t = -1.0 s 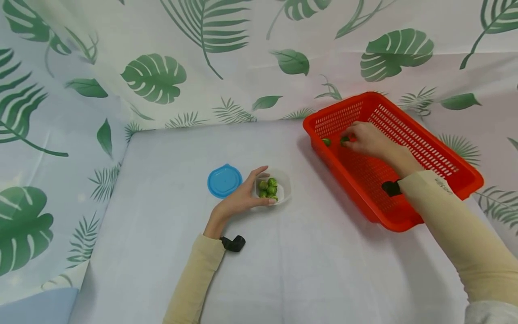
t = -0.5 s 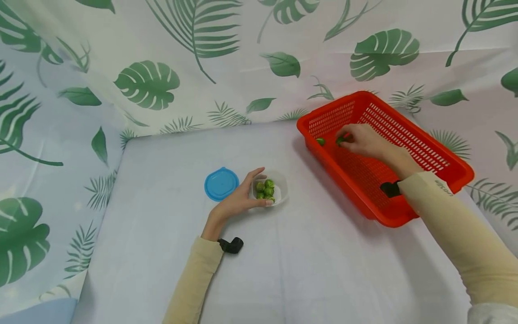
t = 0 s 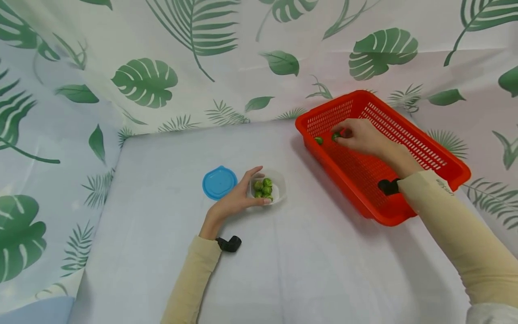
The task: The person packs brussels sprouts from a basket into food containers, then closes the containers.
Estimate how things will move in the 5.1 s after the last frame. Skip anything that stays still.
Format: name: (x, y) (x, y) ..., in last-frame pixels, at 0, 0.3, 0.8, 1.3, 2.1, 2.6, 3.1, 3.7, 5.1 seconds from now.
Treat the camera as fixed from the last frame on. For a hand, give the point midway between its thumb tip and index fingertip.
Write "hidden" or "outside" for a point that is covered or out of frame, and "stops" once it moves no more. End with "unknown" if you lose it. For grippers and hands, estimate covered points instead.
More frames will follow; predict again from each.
green brussels sprout: (336, 137) (336, 138) (331, 139) (317, 145) (294, 167) (286, 178) (276, 187) (275, 193) (275, 192)
right hand: (342, 139) (343, 140) (337, 139) (324, 145) (303, 167) (295, 177) (284, 186) (282, 194) (282, 182)

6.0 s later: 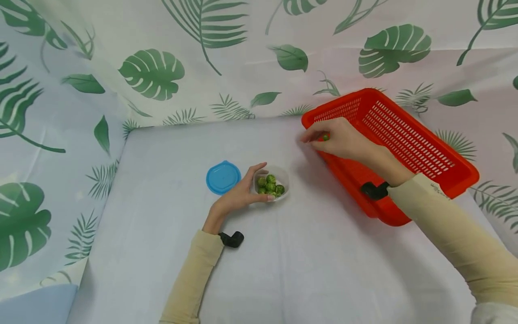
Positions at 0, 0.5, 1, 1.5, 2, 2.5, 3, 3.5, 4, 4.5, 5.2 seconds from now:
green brussels sprout: hidden hidden hidden hidden hidden hidden (336, 152) (336, 144) (336, 139) (326, 136) (305, 144)
right hand: (313, 143) (334, 140) (342, 152) (341, 153) (342, 153) (343, 154) (342, 152) (343, 146) (343, 139) (334, 135) (314, 143)

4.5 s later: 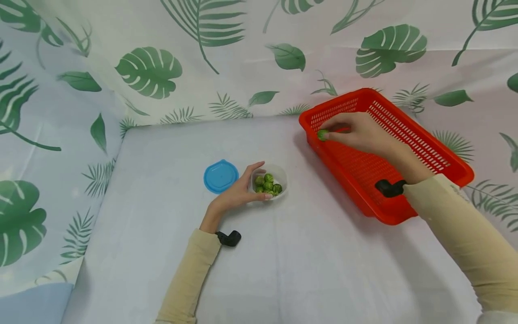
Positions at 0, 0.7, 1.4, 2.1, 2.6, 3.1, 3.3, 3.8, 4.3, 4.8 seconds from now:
green brussels sprout: (323, 135) (302, 143) (282, 165) (274, 177) stops
right hand: (331, 134) (311, 142) (289, 164) (282, 177) stops

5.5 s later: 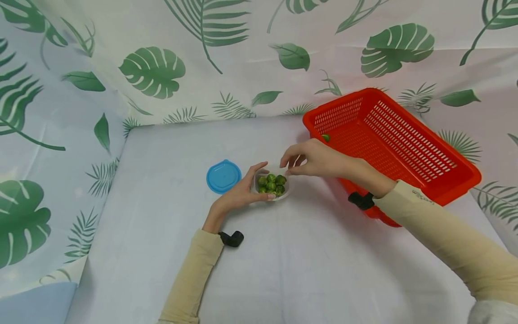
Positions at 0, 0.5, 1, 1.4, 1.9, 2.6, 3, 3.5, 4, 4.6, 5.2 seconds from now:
right hand: (294, 171) (304, 155) (320, 137) (331, 132) (334, 134) (333, 135) (333, 136) (334, 137) (340, 134) stops

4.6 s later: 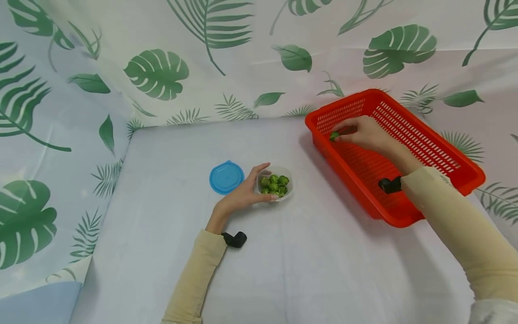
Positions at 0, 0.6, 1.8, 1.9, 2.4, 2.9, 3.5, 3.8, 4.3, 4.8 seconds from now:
green brussels sprout: (334, 137) (332, 137) (322, 142) (320, 143) (313, 150) (308, 154) (295, 169) (288, 175) (283, 184) (280, 190)
right hand: (343, 136) (341, 136) (329, 142) (328, 143) (323, 149) (316, 152) (303, 167) (297, 173) (291, 183) (288, 190)

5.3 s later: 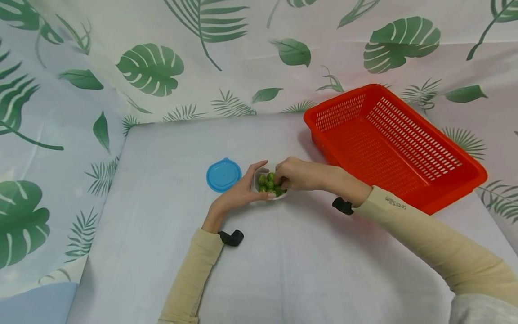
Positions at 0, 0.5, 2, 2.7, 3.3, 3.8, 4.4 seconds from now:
right hand: (287, 189) (288, 190) (292, 172) (312, 142) (332, 132) (338, 135) (338, 140)

